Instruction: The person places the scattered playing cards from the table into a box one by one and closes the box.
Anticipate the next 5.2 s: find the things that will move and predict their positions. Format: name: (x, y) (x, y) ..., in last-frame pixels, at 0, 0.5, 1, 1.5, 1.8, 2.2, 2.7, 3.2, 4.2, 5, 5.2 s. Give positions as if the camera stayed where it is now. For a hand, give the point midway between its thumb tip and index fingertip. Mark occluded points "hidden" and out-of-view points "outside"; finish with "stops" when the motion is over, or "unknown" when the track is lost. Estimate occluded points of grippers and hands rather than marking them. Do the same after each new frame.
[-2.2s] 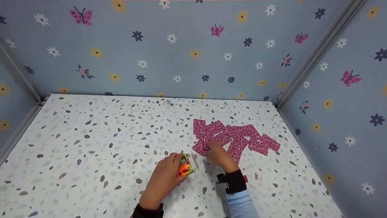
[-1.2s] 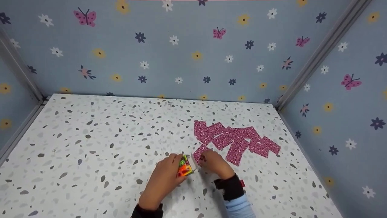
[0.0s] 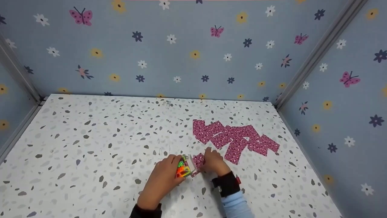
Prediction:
pink patterned playing card: (199, 162) (199, 164) (201, 169) (205, 166) (211, 156) (206, 154) (199, 163) (194, 162) hidden hidden hidden
right hand: (200, 157) (196, 160) (198, 164) (205, 157) (211, 147) (206, 145) (195, 153) (196, 152) (190, 160) (244, 146) (249, 145)

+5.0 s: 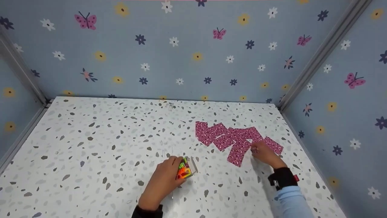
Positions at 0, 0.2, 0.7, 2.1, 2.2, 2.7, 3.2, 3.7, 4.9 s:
pink patterned playing card: (259, 148) (259, 149) (260, 154) (241, 161) (235, 159) (214, 160) (208, 155) (202, 163) (194, 166)
right hand: (247, 148) (252, 147) (252, 149) (237, 144) (233, 144) (216, 148) (210, 146) (203, 151) (191, 160)

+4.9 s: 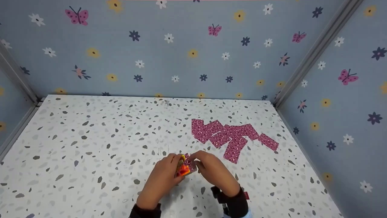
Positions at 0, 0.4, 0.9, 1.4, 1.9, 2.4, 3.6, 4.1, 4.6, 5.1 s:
pink patterned playing card: (268, 142) (268, 142) (268, 142) (268, 142) (268, 142) (267, 141) (271, 155) (268, 161) (255, 153) (218, 156)
right hand: (188, 158) (192, 158) (216, 161) (248, 146) (267, 137) (264, 142) (269, 149) (269, 153) (257, 145) (223, 145)

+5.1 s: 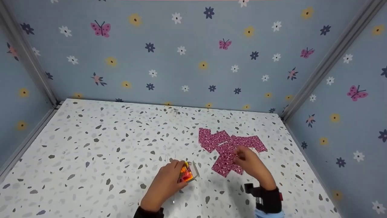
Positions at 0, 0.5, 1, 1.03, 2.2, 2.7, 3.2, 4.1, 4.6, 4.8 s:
pink patterned playing card: (225, 163) (206, 160) (201, 161) (201, 161) (194, 168) (192, 170) hidden hidden hidden hidden
right hand: (230, 155) (213, 153) (206, 151) (206, 152) (193, 161) (190, 165) (190, 167) (241, 149) (242, 149) (243, 153)

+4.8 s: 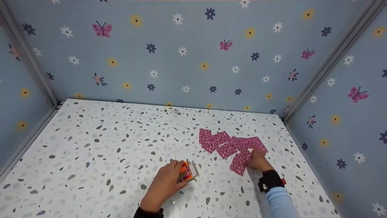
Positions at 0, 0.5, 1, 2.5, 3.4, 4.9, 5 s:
pink patterned playing card: (244, 157) (245, 161) (247, 163) (203, 161) (197, 166) hidden hidden
right hand: (244, 154) (247, 163) (252, 167) (208, 153) (201, 156) (230, 156) (232, 157)

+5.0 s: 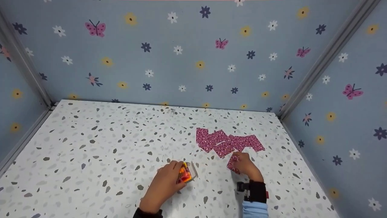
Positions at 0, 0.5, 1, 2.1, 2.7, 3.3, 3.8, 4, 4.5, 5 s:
pink patterned playing card: (235, 163) (235, 163) (227, 171) (216, 162) (200, 163) (195, 164) (190, 167) (188, 168) (187, 169) hidden
right hand: (229, 156) (231, 155) (225, 163) (218, 153) (204, 152) (200, 151) (193, 161) (190, 163) (186, 168) (206, 159)

